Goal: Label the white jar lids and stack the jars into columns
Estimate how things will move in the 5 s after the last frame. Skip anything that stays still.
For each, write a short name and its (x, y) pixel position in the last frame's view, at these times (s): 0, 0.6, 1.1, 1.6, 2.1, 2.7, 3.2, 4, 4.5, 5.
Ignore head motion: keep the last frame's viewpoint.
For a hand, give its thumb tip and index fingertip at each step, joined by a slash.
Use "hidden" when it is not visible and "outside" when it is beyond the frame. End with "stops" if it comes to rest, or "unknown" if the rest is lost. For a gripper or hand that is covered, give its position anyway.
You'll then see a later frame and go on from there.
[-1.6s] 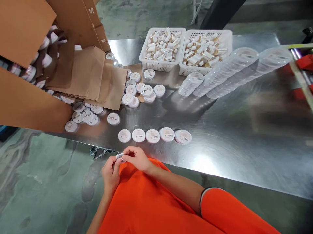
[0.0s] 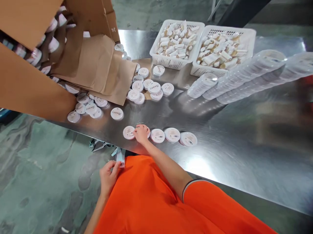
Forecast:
label backing strip: (120, 157) (120, 159) (119, 159) (120, 158) (120, 158) (121, 159) (124, 158) (126, 158) stops
white round jar: (129, 133) (129, 133) (129, 133) (129, 133) (129, 133) (143, 133) stops
white round jar: (157, 135) (157, 135) (157, 135) (157, 135) (157, 135) (157, 135) (159, 133) (175, 132) (194, 137) (204, 140)
white round jar: (172, 135) (172, 135) (172, 135) (172, 135) (172, 135) (172, 135) (172, 135) (172, 135) (188, 138) (192, 138)
left hand: (119, 161)/(121, 167) (118, 164)/(121, 169) (119, 164)/(122, 170) (120, 164)/(122, 169) (119, 164)/(122, 170) (119, 164)/(121, 169) (122, 162)/(122, 167) (124, 161)/(123, 164) stops
right hand: (133, 131)/(133, 133) (133, 132)/(133, 134) (134, 131)/(133, 133) (131, 132)/(136, 128) (132, 131)/(134, 125) (141, 140)/(142, 130) (145, 142)/(150, 127) (172, 140)/(175, 132) (186, 141)/(191, 135) (142, 140)/(145, 130)

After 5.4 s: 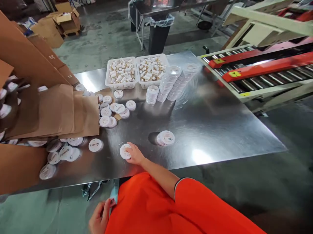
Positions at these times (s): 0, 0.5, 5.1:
label backing strip: (114, 194) (117, 188) hidden
white round jar: (126, 151) (171, 135) (157, 70)
left hand: (109, 198)/(112, 203) (114, 190)/(115, 193) unknown
right hand: (127, 160)/(125, 151) (165, 141)/(170, 135) (153, 80)/(159, 75)

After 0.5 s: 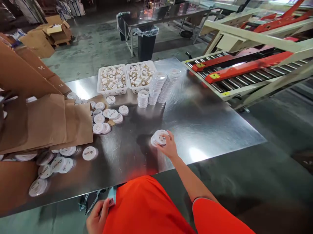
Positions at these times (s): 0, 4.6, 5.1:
white round jar: (161, 136) (143, 77) (145, 74)
right hand: (158, 142)/(161, 136) (142, 86)/(146, 81) (141, 87)/(142, 84)

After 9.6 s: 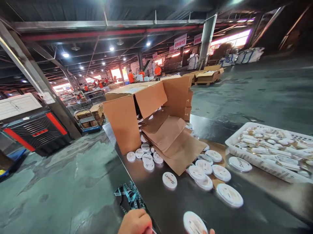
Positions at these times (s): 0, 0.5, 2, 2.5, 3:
label backing strip: (149, 233) (149, 231) (157, 224) (160, 221) (163, 218)
white round jar: (196, 173) (196, 173) (196, 173) (198, 171) outside
left hand: (150, 225)/(149, 231) (145, 222)/(146, 231) (151, 220)/(149, 220) unknown

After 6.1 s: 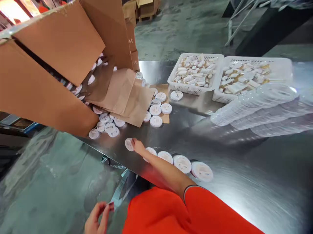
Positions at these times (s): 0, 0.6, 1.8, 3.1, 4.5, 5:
label backing strip: hidden (119, 192) (123, 190) (136, 184) (133, 183) (136, 186)
white round jar: (130, 144) (129, 149) (135, 152) (137, 152) stops
small barcode sticker: hidden hidden hidden (143, 190) (209, 175) (207, 176)
right hand: (132, 142)/(132, 141) (132, 151)/(130, 147) (137, 158)/(135, 146) (141, 182)/(139, 185) (209, 174)/(209, 177) (205, 174)/(209, 177)

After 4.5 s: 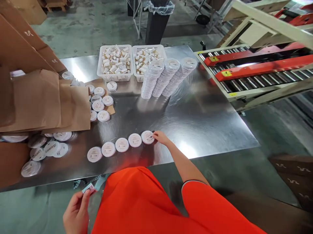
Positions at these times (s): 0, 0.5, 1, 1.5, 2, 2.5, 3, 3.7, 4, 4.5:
label backing strip: (92, 187) (95, 188) (96, 183) (95, 185) (101, 183) (102, 182) (104, 180) (105, 181) (106, 182) (96, 184)
small barcode sticker: hidden hidden hidden (94, 184) (99, 180) (137, 140) (136, 140) (138, 140) stops
left hand: (89, 190)/(88, 193) (92, 189)/(92, 192) (92, 186)/(94, 188) (97, 184)/(99, 181) (100, 182)/(102, 194) (97, 184)/(101, 189) (99, 183)/(102, 189) (100, 187)/(103, 190) (100, 188)/(103, 190) (95, 183)/(98, 182)
right hand: (152, 136)/(153, 138) (150, 137)/(153, 138) (145, 136)/(146, 133) (98, 181)/(97, 180) (102, 178)/(103, 181) (139, 139)/(139, 141) (139, 140)/(139, 143) (138, 138)/(142, 138) (143, 137)/(142, 136) (100, 182)/(97, 179)

